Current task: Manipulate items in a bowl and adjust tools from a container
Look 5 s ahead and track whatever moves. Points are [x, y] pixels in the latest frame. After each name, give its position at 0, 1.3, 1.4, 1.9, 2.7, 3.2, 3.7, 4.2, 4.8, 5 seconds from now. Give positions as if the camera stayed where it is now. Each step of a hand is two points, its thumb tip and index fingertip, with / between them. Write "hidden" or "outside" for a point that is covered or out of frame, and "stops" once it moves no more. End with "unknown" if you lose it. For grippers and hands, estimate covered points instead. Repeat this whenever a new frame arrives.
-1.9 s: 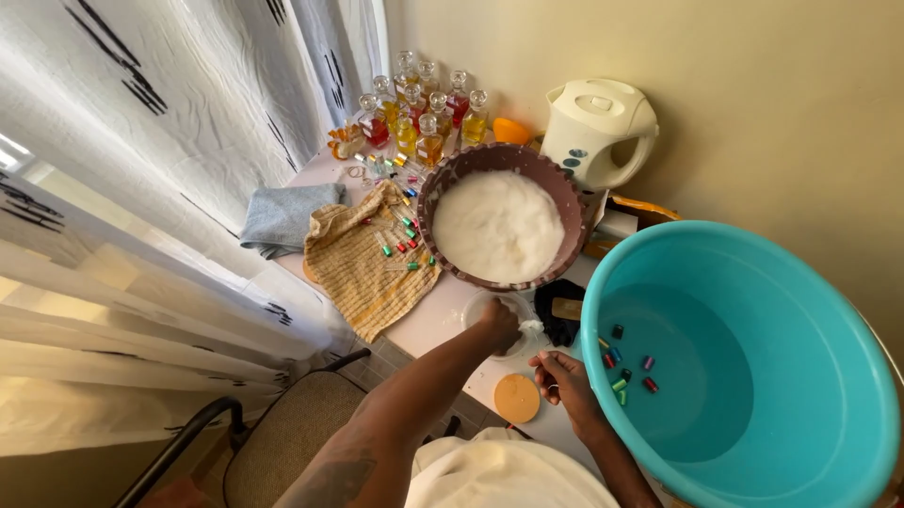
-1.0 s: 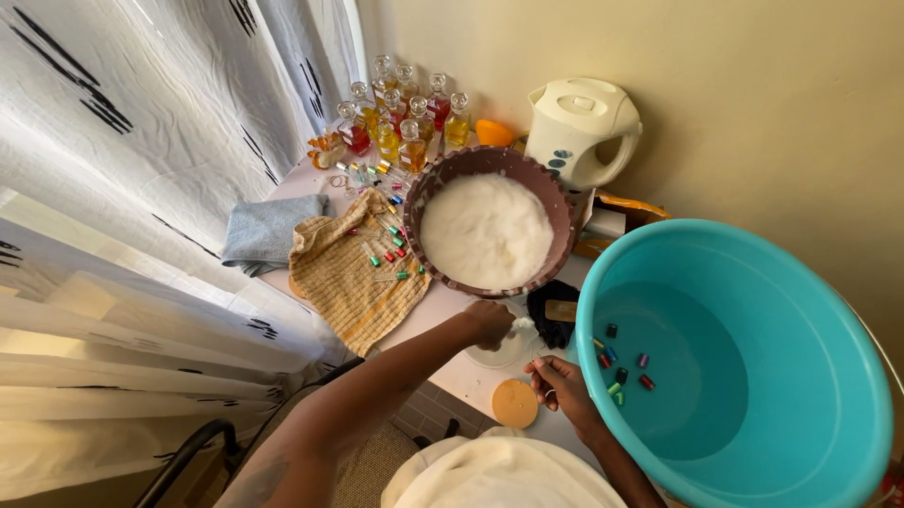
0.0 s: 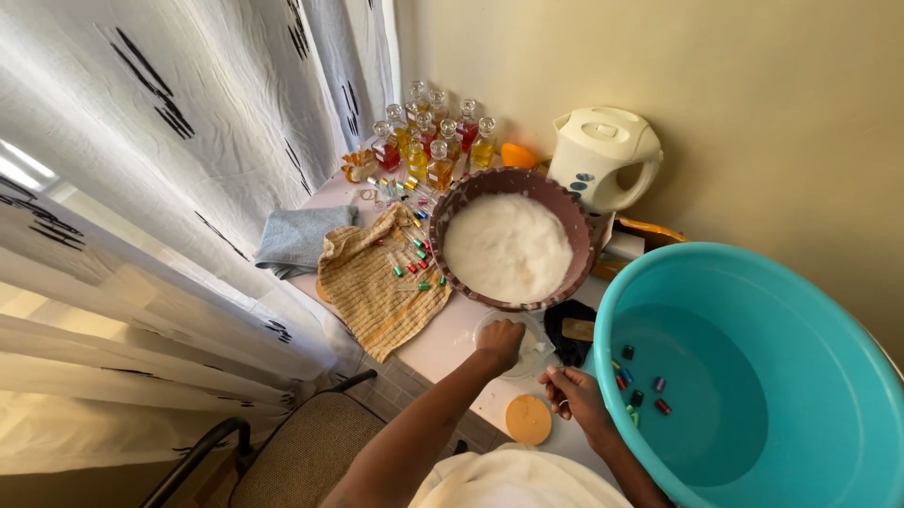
small metallic blue bottle cap: hidden hidden hidden [521, 343] [519, 339] [522, 329] [528, 330] [524, 316] stops
thin wire brush with white tip: [547, 361] [544, 354] [544, 352] [547, 346] [535, 348] [538, 344] [535, 347] [534, 337] stops
left hand: [511, 350]/[515, 339] [506, 352]/[509, 352] [507, 358]/[511, 354] [513, 344]/[516, 346] [516, 341]/[521, 328] [503, 346]/[520, 313] [534, 318]/[531, 331] [526, 316]/[527, 321] stops
right hand: [551, 367]/[542, 386] [547, 359]/[552, 382] [547, 356]/[552, 379] [553, 353]/[554, 377] [542, 351]/[550, 373] [544, 350]/[543, 374] [537, 356]/[540, 381] [534, 349]/[536, 354] [530, 343]/[548, 363] [537, 327]/[538, 353]

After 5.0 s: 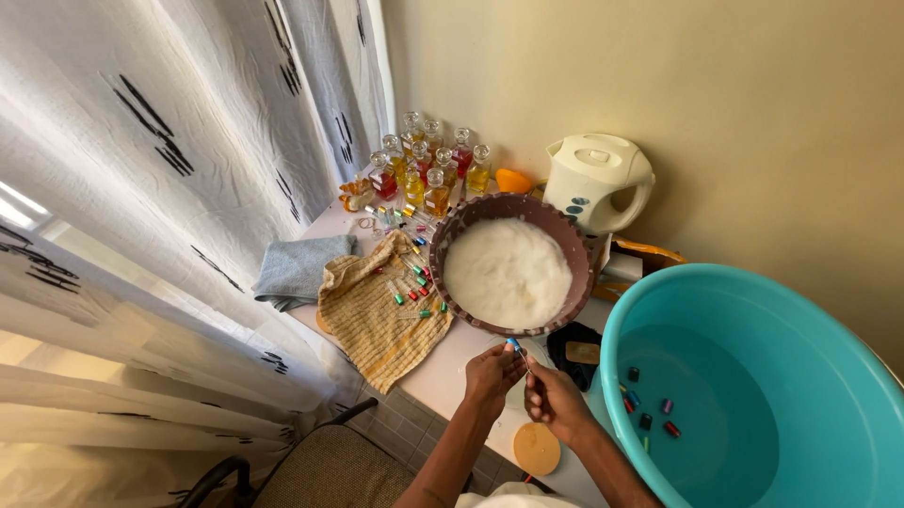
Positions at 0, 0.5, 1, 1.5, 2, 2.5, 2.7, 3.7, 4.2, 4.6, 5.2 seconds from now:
small metallic blue bottle cap: [514, 344] [509, 339] [505, 333] [514, 333] [514, 344] [505, 351] [501, 354] [509, 367] [510, 360] [500, 353] [497, 348]
left hand: [513, 345]/[514, 347] [509, 340]/[511, 345] [505, 335]/[506, 338] [512, 335]/[514, 335] [510, 352]/[494, 345] [509, 360]/[489, 352] [506, 356]/[491, 355] [501, 352]/[508, 351] [501, 351]/[512, 351] [507, 347]/[507, 347] [504, 343]/[504, 344]
right hand: [529, 357]/[531, 383] [526, 358]/[524, 385] [523, 359]/[520, 373] [525, 360]/[520, 375] [533, 364]/[525, 376] [527, 363]/[532, 378] [528, 357]/[531, 374] [526, 379]/[531, 395] [526, 373]/[530, 395] [519, 371]/[528, 386] [519, 377]/[525, 386]

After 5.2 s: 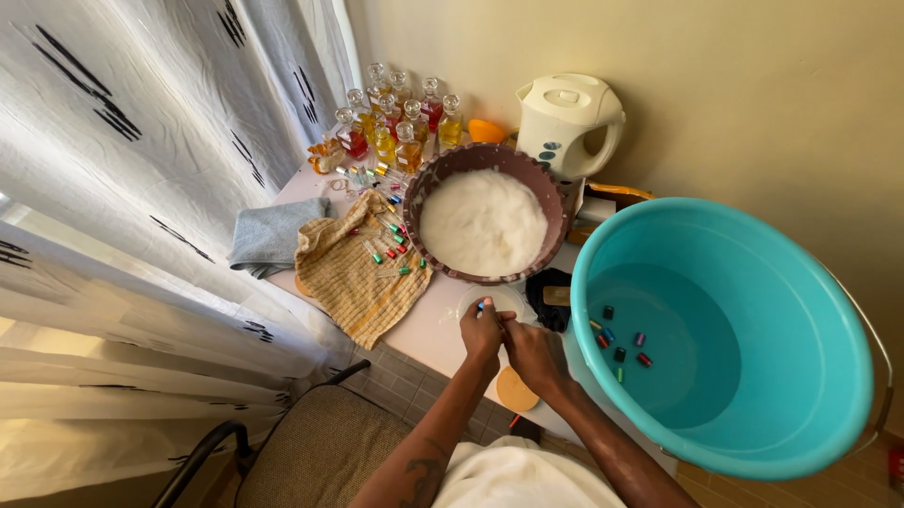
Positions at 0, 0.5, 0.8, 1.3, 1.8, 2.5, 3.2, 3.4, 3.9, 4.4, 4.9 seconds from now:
left hand: [488, 299]/[489, 300] [478, 301]/[477, 306] [492, 319]/[486, 314] [502, 321]/[500, 327] [486, 299]/[499, 301] [481, 300]/[485, 297] [480, 293]/[482, 293] [487, 292]/[483, 295] [487, 298]/[490, 297] [481, 294]/[484, 294] [484, 292]/[485, 291]
right hand: [505, 330]/[511, 339] [509, 324]/[513, 337] [517, 326]/[521, 340] [517, 332]/[518, 345] [502, 328]/[506, 346] [495, 321]/[503, 331] [497, 320]/[506, 334] [501, 315]/[500, 319] [509, 319]/[504, 321] [501, 314]/[496, 322] [499, 313]/[498, 309]

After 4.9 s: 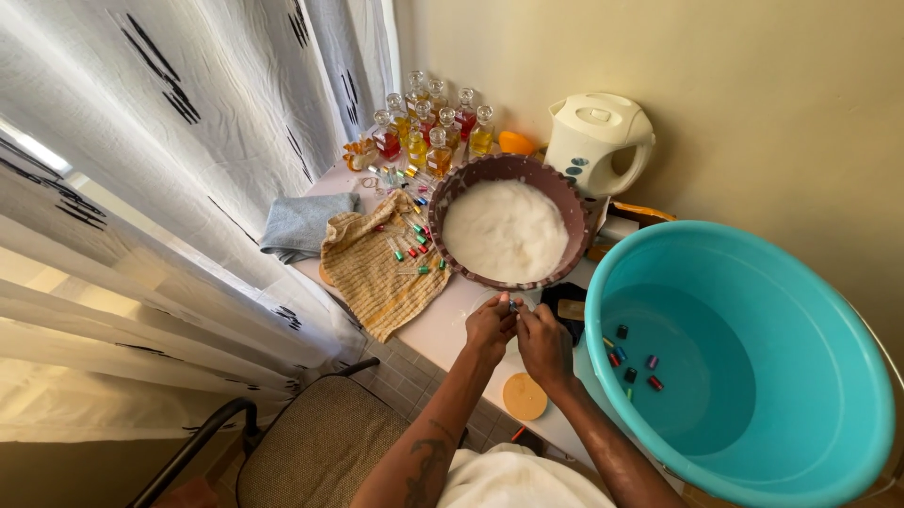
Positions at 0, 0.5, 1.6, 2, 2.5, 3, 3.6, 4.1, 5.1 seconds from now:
left hand: [506, 296]/[506, 295] [509, 295]/[507, 298] [506, 298]/[507, 299] [504, 285]/[503, 292] [512, 319]/[507, 315] [513, 293]/[517, 306] [504, 291]/[509, 302] [510, 291]/[511, 295] [513, 296]/[505, 295]
right hand: [520, 316]/[519, 312] [526, 316]/[523, 311] [518, 316]/[518, 326] [534, 321]/[522, 326] [535, 325]/[524, 330] [540, 319]/[527, 322] [531, 313]/[529, 313] [520, 307]/[518, 319] [518, 311]/[522, 329]

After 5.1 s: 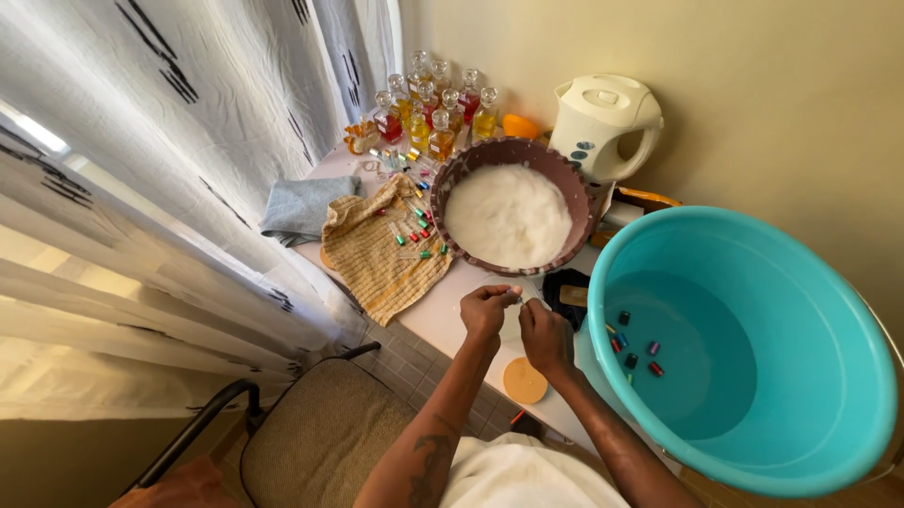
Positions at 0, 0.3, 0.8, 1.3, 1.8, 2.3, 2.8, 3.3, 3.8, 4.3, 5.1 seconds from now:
thin wire brush with white tip: [521, 299] [513, 305] [527, 311] [531, 317] [523, 299] [518, 300] [525, 306] [521, 302] [516, 297] [515, 294] [512, 290]
left hand: [520, 289]/[512, 289] [513, 294]/[506, 290] [496, 301]/[504, 294] [510, 307]/[504, 306] [498, 275]/[509, 285] [503, 279]/[515, 286] [504, 281]/[510, 286] [514, 291]/[524, 303] [497, 280]/[509, 291] [494, 281]/[503, 287] [492, 274]/[504, 282]
right hand: [525, 305]/[529, 323] [518, 312]/[524, 324] [531, 321]/[528, 330] [533, 322]/[529, 336] [515, 305]/[508, 325] [520, 300]/[517, 320] [518, 309]/[526, 301] [514, 298]/[511, 312] [522, 293]/[521, 297] [509, 293]/[517, 308] [524, 285]/[531, 305]

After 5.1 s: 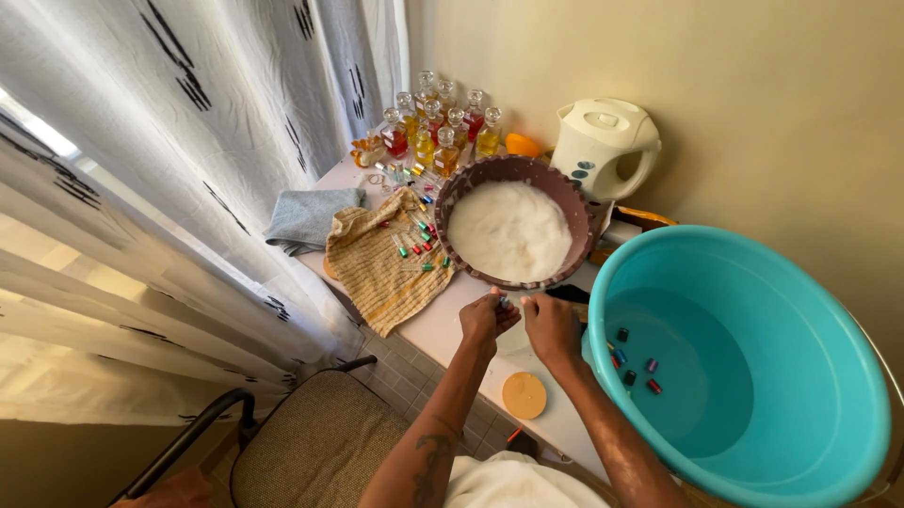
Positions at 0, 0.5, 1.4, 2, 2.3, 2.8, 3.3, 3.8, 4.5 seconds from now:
small metallic blue bottle cap: [504, 301] [496, 297] [516, 305] [509, 309] [505, 311] [491, 307] [489, 307] [488, 315] [489, 324]
thin wire brush with white tip: [516, 303] [507, 313] [524, 321] [519, 331] [523, 337] [522, 342] [520, 342] [521, 335] [529, 327]
left hand: [495, 288]/[507, 296] [482, 283]/[500, 287] [510, 295]/[516, 301] [506, 282]/[492, 291] [511, 311]/[499, 306] [501, 312]/[496, 294] [490, 315]/[490, 295] [490, 322]/[490, 303] [485, 329]/[491, 309]
right hand: [527, 299]/[533, 318] [512, 326]/[519, 347] [525, 327]/[522, 343] [531, 339]/[535, 358] [529, 348]/[538, 363] [535, 354]/[534, 366] [527, 352]/[532, 370] [529, 344]/[538, 363] [538, 343]/[541, 361]

